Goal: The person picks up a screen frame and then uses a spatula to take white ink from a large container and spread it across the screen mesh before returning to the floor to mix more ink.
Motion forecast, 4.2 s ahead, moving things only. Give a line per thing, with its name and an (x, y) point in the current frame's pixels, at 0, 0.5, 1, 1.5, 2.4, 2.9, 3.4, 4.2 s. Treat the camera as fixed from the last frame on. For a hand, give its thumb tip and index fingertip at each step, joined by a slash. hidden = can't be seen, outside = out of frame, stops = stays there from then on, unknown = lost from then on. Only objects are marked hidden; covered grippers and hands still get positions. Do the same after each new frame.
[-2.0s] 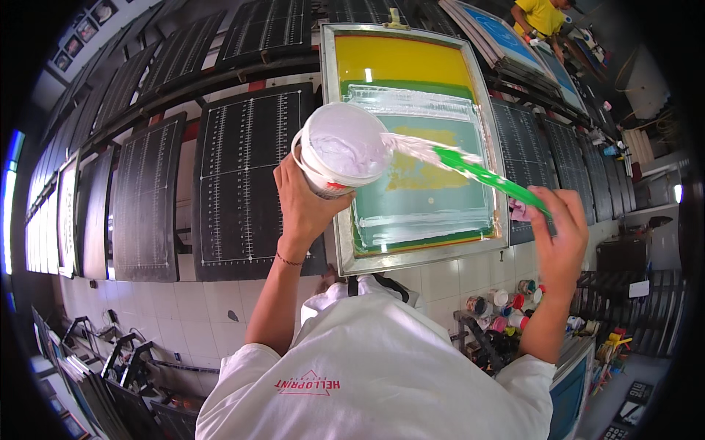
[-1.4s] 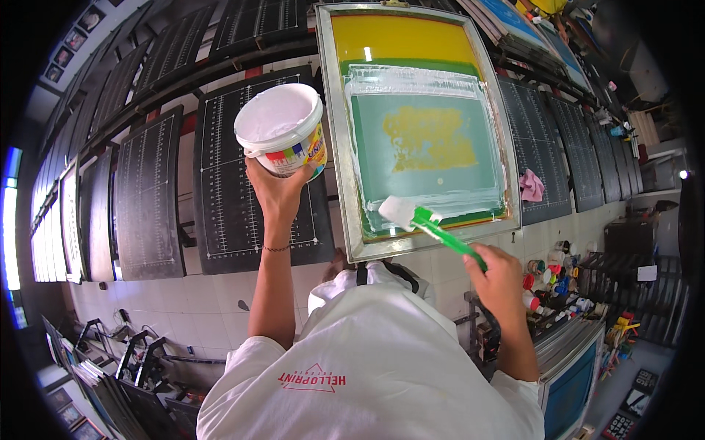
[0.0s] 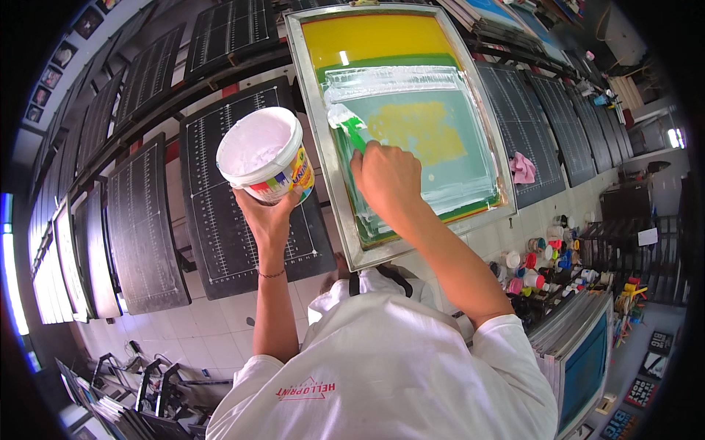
white ink tub with colorful label: (266, 155) (273, 150) (337, 107) (350, 111) (306, 157) (302, 172) (281, 184) (266, 194)
green spatula: (351, 131) (358, 82) (421, 121) (473, 164) (517, 218) (498, 128) (487, 79) (406, 83)
left hand: (298, 189)/(251, 165) (309, 181)/(257, 158) (358, 149)/(300, 110) (366, 150)/(311, 115) (329, 193)/(300, 169) (331, 208)/(295, 184) (322, 216)/(271, 196) (309, 224)/(265, 205)
right hand: (359, 155)/(373, 167) (379, 102)/(391, 115) (489, 138)/(475, 164) (533, 181)/(527, 198) (534, 241)/(537, 244) (516, 152)/(518, 150) (521, 79)/(518, 74) (448, 84)/(445, 77)

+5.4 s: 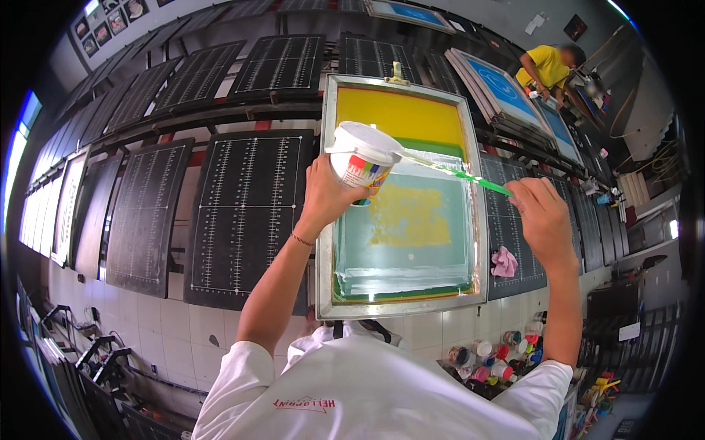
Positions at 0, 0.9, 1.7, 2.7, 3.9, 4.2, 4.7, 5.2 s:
white ink tub with colorful label: (363, 161) (286, 218) (301, 197) (302, 197) (348, 175) (322, 182) (280, 208) (265, 208)
green spatula: (457, 174) (477, 157) (407, 118) (489, 171) (452, 184) (500, 173) (434, 166) (380, 173)
left hand: (364, 191)/(338, 156) (305, 250)/(276, 225) (320, 229)/(284, 199) (320, 227)/(293, 198) (356, 206)/(327, 178) (341, 211)/(313, 185) (304, 238)/(273, 210) (287, 238)/(258, 212)
right hand: (515, 200)/(513, 187) (507, 157)/(507, 155) (461, 125)/(458, 122) (520, 173)/(519, 170) (525, 215)/(513, 194) (536, 186)/(533, 177) (469, 162)/(469, 160) (403, 179)/(417, 189)

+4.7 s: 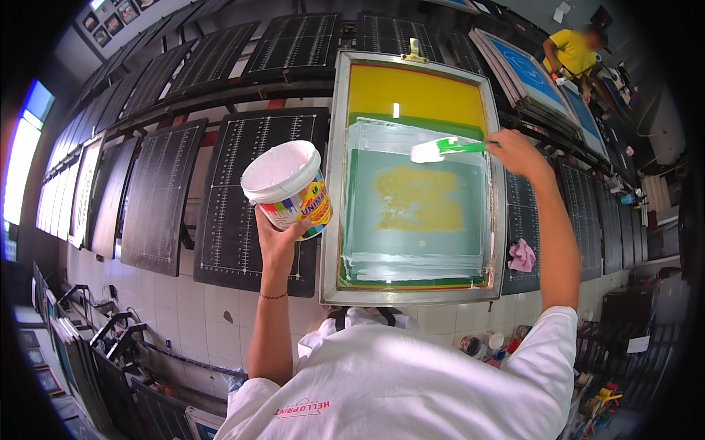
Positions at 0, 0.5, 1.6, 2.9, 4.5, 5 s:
white ink tub with colorful label: (285, 188) (270, 189) (325, 161) (234, 214) (291, 175) (297, 171)
green spatula: (452, 148) (392, 153) (436, 244) (362, 242) (445, 277) (497, 295)
left hand: (309, 220)/(279, 191) (291, 219)/(263, 192) (339, 201)/(292, 157) (270, 240)/(225, 223) (310, 213)/(274, 180) (314, 206)/(285, 174)
right hand: (489, 146)/(489, 144) (416, 160)/(431, 172) (502, 253)/(488, 269) (385, 207)/(378, 206) (483, 295)/(486, 286) (510, 328)/(511, 328)

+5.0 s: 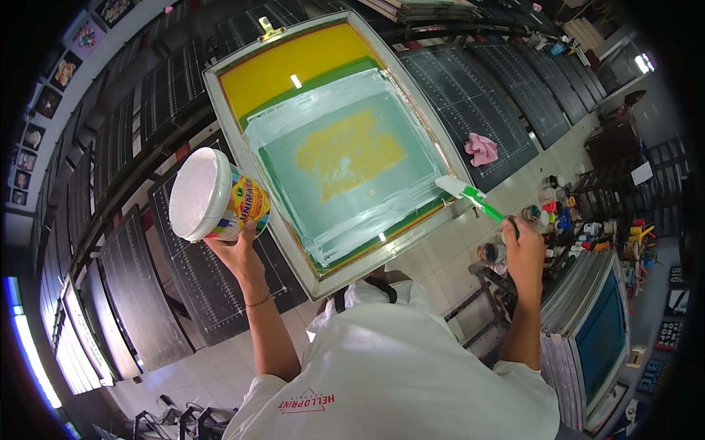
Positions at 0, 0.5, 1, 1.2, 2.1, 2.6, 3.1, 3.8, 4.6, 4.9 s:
white ink tub with colorful label: (218, 198) (216, 208) (210, 222) (212, 220) (213, 233) (207, 257) (207, 275) (246, 167) (218, 244) (209, 262)
green spatula: (473, 197) (413, 98) (416, 92) (400, 79) (383, 63) (352, 62) (353, 58) (300, 125) (368, 63) (310, 73)
left hand: (249, 219)/(211, 208) (249, 227)/(208, 218) (242, 237)/(202, 236) (246, 239)/(203, 237) (253, 249)/(207, 249) (247, 267)/(203, 270) (246, 284)/(207, 289) (278, 197)/(219, 188) (254, 258)/(209, 253) (244, 273)/(201, 271)
right hand: (504, 221)/(506, 220) (436, 102)/(446, 111) (435, 80)/(448, 90) (420, 76)/(433, 84) (412, 54)/(417, 57) (377, 38)/(377, 35) (388, 35)/(386, 34) (414, 90)/(375, 77) (398, 44)/(401, 42) (336, 47)/(340, 44)

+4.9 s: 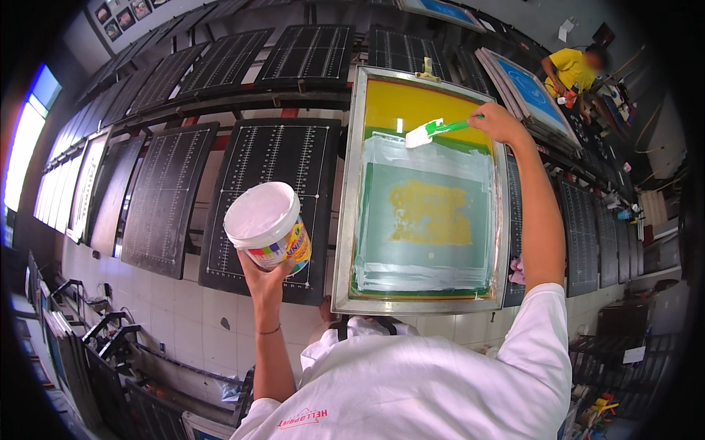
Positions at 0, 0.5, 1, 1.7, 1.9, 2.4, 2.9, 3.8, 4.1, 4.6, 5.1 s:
white ink tub with colorful label: (267, 228) (261, 229) (260, 232) (257, 232) (257, 231) (259, 230) (258, 231) (511, 287) (557, 284) (581, 297) (597, 281)
green spatula: (437, 130) (509, 173) (429, 141) (470, 152) (439, 142) (461, 142) (424, 113) (584, 345) (609, 336) (621, 332) (627, 311)
left hand: (292, 258)/(252, 229) (283, 259)/(249, 229) (285, 263)/(248, 234) (283, 262)/(245, 233) (283, 262)/(245, 232) (284, 260)/(246, 232) (285, 264)/(248, 231) (494, 325)/(508, 272) (544, 319)/(555, 270) (569, 320)/(583, 286) (592, 298)/(596, 272)
right hand: (471, 124)/(473, 122) (538, 173)/(540, 174) (468, 138)/(471, 135) (502, 149)/(505, 149) (477, 141)/(479, 138) (492, 138)/(493, 136) (474, 114)/(475, 115) (589, 376)/(597, 362) (617, 361)/(622, 352) (628, 350)/(631, 344) (631, 335)/(634, 330)

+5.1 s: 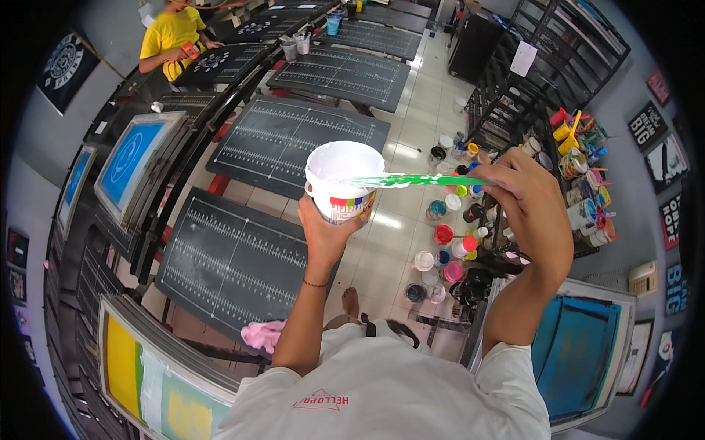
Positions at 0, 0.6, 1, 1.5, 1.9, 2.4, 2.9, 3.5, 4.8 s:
white ink tub with colorful label: (344, 181) (371, 99) (362, 99) (349, 106) (334, 111) (317, 120) (315, 131) (319, 140) (319, 140)
green spatula: (416, 180) (445, 80) (434, 75) (410, 80) (388, 93) (387, 98) (397, 94) (389, 60) (223, 237)
left hand: (361, 217)/(322, 189) (386, 117)/(361, 108) (376, 120)/(345, 108) (364, 130)/(329, 114) (354, 133)/(315, 120) (336, 138)/(303, 132) (338, 144)/(304, 138) (329, 175)/(297, 168) outside
right hand: (489, 187)/(481, 173) (489, 82)/(484, 75) (475, 80)/(471, 77) (457, 91)/(454, 91) (434, 99)/(430, 95) (433, 102)/(431, 100) (438, 108)/(434, 108) (419, 93)/(413, 96) (264, 253)/(262, 258)

